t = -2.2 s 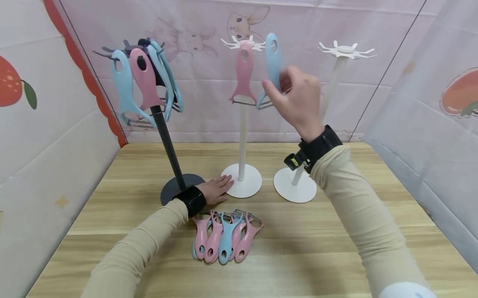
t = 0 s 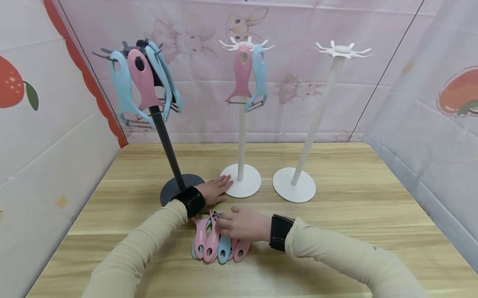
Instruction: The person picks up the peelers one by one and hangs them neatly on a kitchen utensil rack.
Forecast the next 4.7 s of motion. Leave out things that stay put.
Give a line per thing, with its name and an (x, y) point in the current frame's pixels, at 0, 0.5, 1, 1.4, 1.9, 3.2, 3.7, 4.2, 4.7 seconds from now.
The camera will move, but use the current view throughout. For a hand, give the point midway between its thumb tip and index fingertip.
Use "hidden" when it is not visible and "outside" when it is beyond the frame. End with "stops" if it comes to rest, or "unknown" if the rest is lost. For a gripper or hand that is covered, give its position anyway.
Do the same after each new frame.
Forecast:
light blue peeler: (224, 248) (231, 245) (229, 235) (245, 184) (274, 132) (268, 75) stops
pink peeler: (242, 248) (242, 248) (242, 248) (242, 248) (242, 248) (242, 248) (242, 248) (242, 248) (247, 238)
right hand: (222, 229) (222, 229) (230, 220) (244, 184) (273, 131) (265, 87) (248, 148) (235, 215) (246, 229)

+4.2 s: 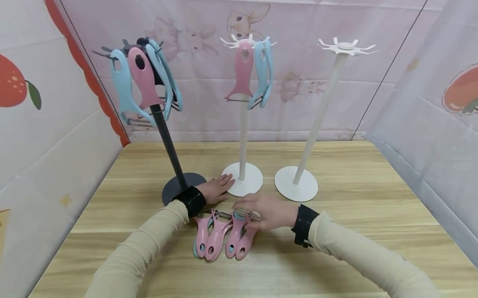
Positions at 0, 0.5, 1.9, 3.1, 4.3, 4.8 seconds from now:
pink peeler: (247, 237) (248, 238) (264, 188) (283, 68) (262, 39) (262, 39)
right hand: (236, 214) (247, 228) (262, 188) (282, 65) (270, 100) (254, 149)

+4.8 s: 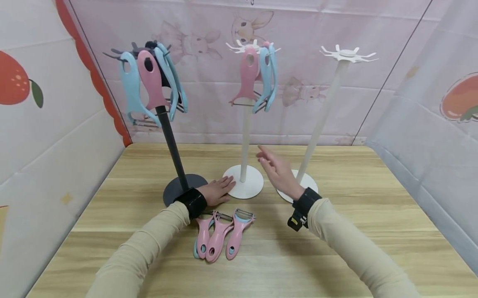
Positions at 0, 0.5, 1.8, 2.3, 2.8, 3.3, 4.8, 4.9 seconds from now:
pink peeler: (236, 234) (236, 234) (234, 235) (248, 185) (286, 129) (286, 94) (258, 71) (258, 69)
right hand: (256, 151) (235, 210) (237, 230) (251, 185) (280, 130) (281, 99) (270, 91) (269, 99)

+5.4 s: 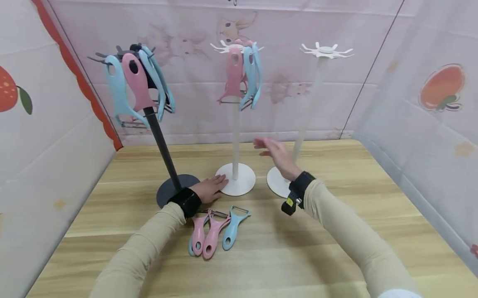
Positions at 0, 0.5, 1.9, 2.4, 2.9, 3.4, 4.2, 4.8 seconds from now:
pink peeler: (198, 233) (198, 233) (198, 233) (198, 239) (216, 214) (259, 153) (311, 84) (321, 79)
left hand: (223, 187) (224, 177) (201, 224) (195, 228) (211, 218) (260, 155) (313, 90) (320, 86)
right hand: (256, 139) (251, 180) (282, 178) stops

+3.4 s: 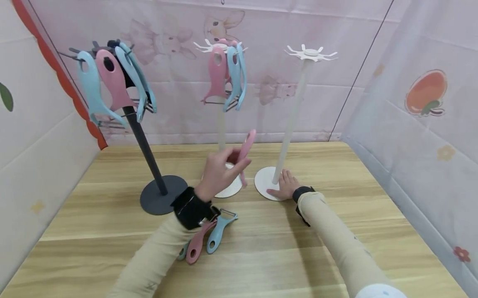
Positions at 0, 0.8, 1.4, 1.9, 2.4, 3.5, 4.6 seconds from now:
pink peeler: (244, 155) (299, 85) (308, 80) stops
pink peeler: (196, 244) (196, 244) (196, 244) (196, 244) (196, 244) (196, 244) (225, 217)
left hand: (245, 157) (298, 92) (305, 88) (295, 105) (269, 159) (200, 223) (214, 213)

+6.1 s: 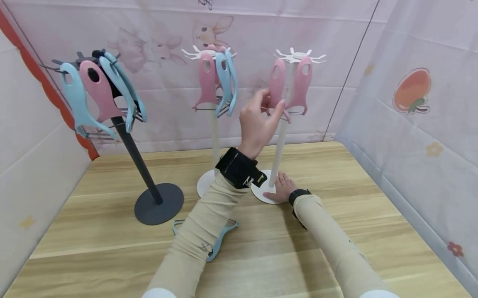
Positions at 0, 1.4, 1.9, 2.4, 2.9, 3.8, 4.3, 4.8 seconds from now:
light blue peeler: (178, 250) (178, 250) (178, 250) (178, 250) (178, 250) (211, 221) (240, 172) (259, 128)
left hand: (275, 98) (256, 146) (226, 194) (197, 215) (181, 236) (205, 217) (238, 176) (254, 130)

